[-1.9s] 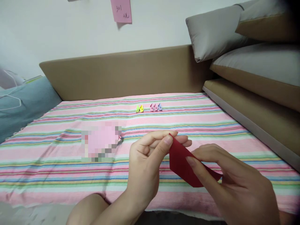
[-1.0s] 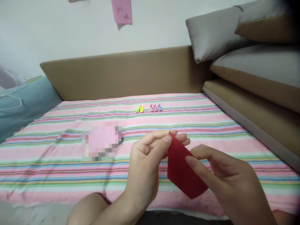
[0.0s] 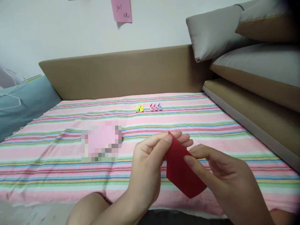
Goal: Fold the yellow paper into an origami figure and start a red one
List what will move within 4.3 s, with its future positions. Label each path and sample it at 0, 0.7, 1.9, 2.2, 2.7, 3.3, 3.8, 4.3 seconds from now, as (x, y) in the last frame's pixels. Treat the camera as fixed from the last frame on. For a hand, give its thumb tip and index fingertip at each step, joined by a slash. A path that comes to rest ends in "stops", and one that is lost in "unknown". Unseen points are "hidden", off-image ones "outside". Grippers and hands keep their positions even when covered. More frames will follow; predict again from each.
red origami paper: (183, 169) (181, 171) (186, 164) (187, 166) stops
left hand: (171, 135)/(184, 136) (167, 133)/(179, 133) (173, 133)/(175, 139) (172, 130)/(175, 130) (170, 132)/(164, 132) (166, 150)/(168, 152) stops
right hand: (185, 158)/(184, 165) (183, 162)/(184, 169) (184, 146)/(181, 153) (184, 147)/(181, 152) (183, 147)/(181, 152) (181, 156)/(183, 160) (182, 156)/(183, 153) (182, 156)/(183, 152)

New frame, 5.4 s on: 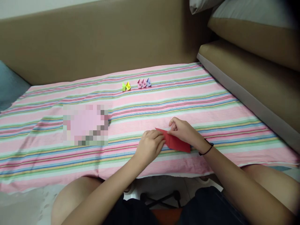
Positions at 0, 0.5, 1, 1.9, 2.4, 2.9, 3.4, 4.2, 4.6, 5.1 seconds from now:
red origami paper: (174, 142) (175, 142) (175, 142) (175, 142) (175, 142) (171, 136) (176, 147) (182, 157) (180, 157) (179, 159)
left hand: (164, 139)/(167, 138) (162, 134)/(164, 135) (168, 141)/(163, 134) (164, 139)/(164, 133) (171, 149)/(165, 128) (164, 127)/(160, 127) (161, 117)/(161, 126) (153, 117)/(158, 116) (153, 115)/(160, 115) (151, 114)/(156, 116)
right hand: (170, 132)/(171, 127) (171, 132)/(171, 127) (171, 132)/(171, 127) (171, 132)/(171, 127) (170, 131)/(170, 127) (167, 129)/(167, 121) (171, 129)/(173, 137) (173, 132)/(177, 144) stops

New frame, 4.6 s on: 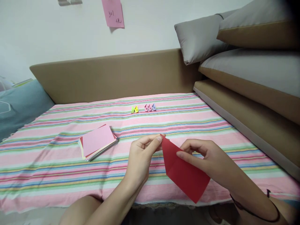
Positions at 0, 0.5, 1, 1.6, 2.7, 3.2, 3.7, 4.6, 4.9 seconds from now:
red origami paper: (184, 171) (183, 173) (183, 172) (182, 172) (188, 178) (189, 168) (190, 166) (166, 165) (169, 160)
left hand: (163, 136)/(168, 136) (161, 135)/(165, 137) (161, 136)/(164, 138) (161, 135)/(164, 139) (165, 139)/(164, 145) (161, 135)/(170, 131) (181, 149)/(176, 145) (171, 150)/(174, 155) (169, 148)/(173, 155)
right hand: (178, 150)/(181, 161) (177, 152)/(181, 162) (177, 152)/(180, 162) (176, 152)/(179, 162) (179, 155)/(184, 166) (187, 152)/(188, 159) (187, 147)/(185, 155) (190, 146)/(189, 150) (185, 148)/(182, 152)

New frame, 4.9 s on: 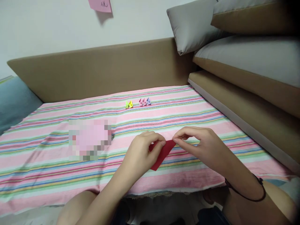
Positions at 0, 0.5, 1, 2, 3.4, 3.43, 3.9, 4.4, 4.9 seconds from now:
red origami paper: (162, 153) (163, 149) (163, 150) (160, 146) (158, 154) (158, 154) (160, 155) (163, 159) (165, 150)
left hand: (162, 141)/(165, 148) (154, 139)/(159, 143) (164, 139)/(166, 144) (157, 134)/(159, 140) (162, 143)/(160, 147) (162, 143)/(160, 147) (159, 148)/(157, 145) (158, 154)/(158, 148) (165, 163)/(168, 165)
right hand: (178, 140)/(175, 144) (185, 136)/(184, 141) (183, 134)/(182, 139) (188, 127)/(187, 129) (171, 154)/(168, 152) (171, 155)/(168, 152) (174, 154)/(172, 149) (170, 157)/(168, 151) (175, 143)/(169, 146)

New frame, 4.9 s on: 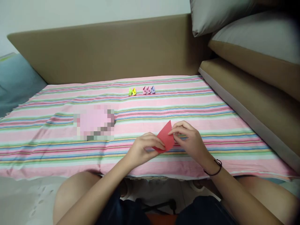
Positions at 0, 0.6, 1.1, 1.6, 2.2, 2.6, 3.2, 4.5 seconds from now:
red origami paper: (165, 138) (166, 142) stops
left hand: (164, 151)/(166, 152) (164, 149)/(161, 152) (164, 141)/(160, 146) (165, 157)/(169, 147) (167, 163)/(170, 148) (167, 159)/(169, 148) (168, 160)/(169, 148) (169, 161)/(172, 149)
right hand: (175, 133)/(169, 135) (171, 155)/(169, 152) (170, 145)/(170, 148) (173, 143)/(169, 140) (173, 145)/(169, 137) (173, 145)/(169, 137) unknown

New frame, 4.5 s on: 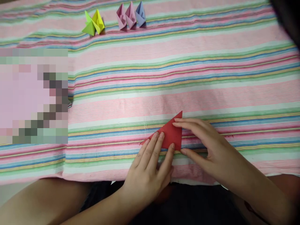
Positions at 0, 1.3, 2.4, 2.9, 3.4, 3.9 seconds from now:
left hand: (168, 164)/(174, 146) (169, 163)/(175, 145) (170, 166)/(168, 146) (169, 171)/(170, 150) (170, 172)/(172, 151) (168, 175)/(168, 152)
right hand: (186, 143)/(173, 124) (187, 145)/(171, 129) (174, 146)/(163, 132) (174, 145)/(165, 133) (176, 146)/(163, 132) (176, 146)/(162, 132)

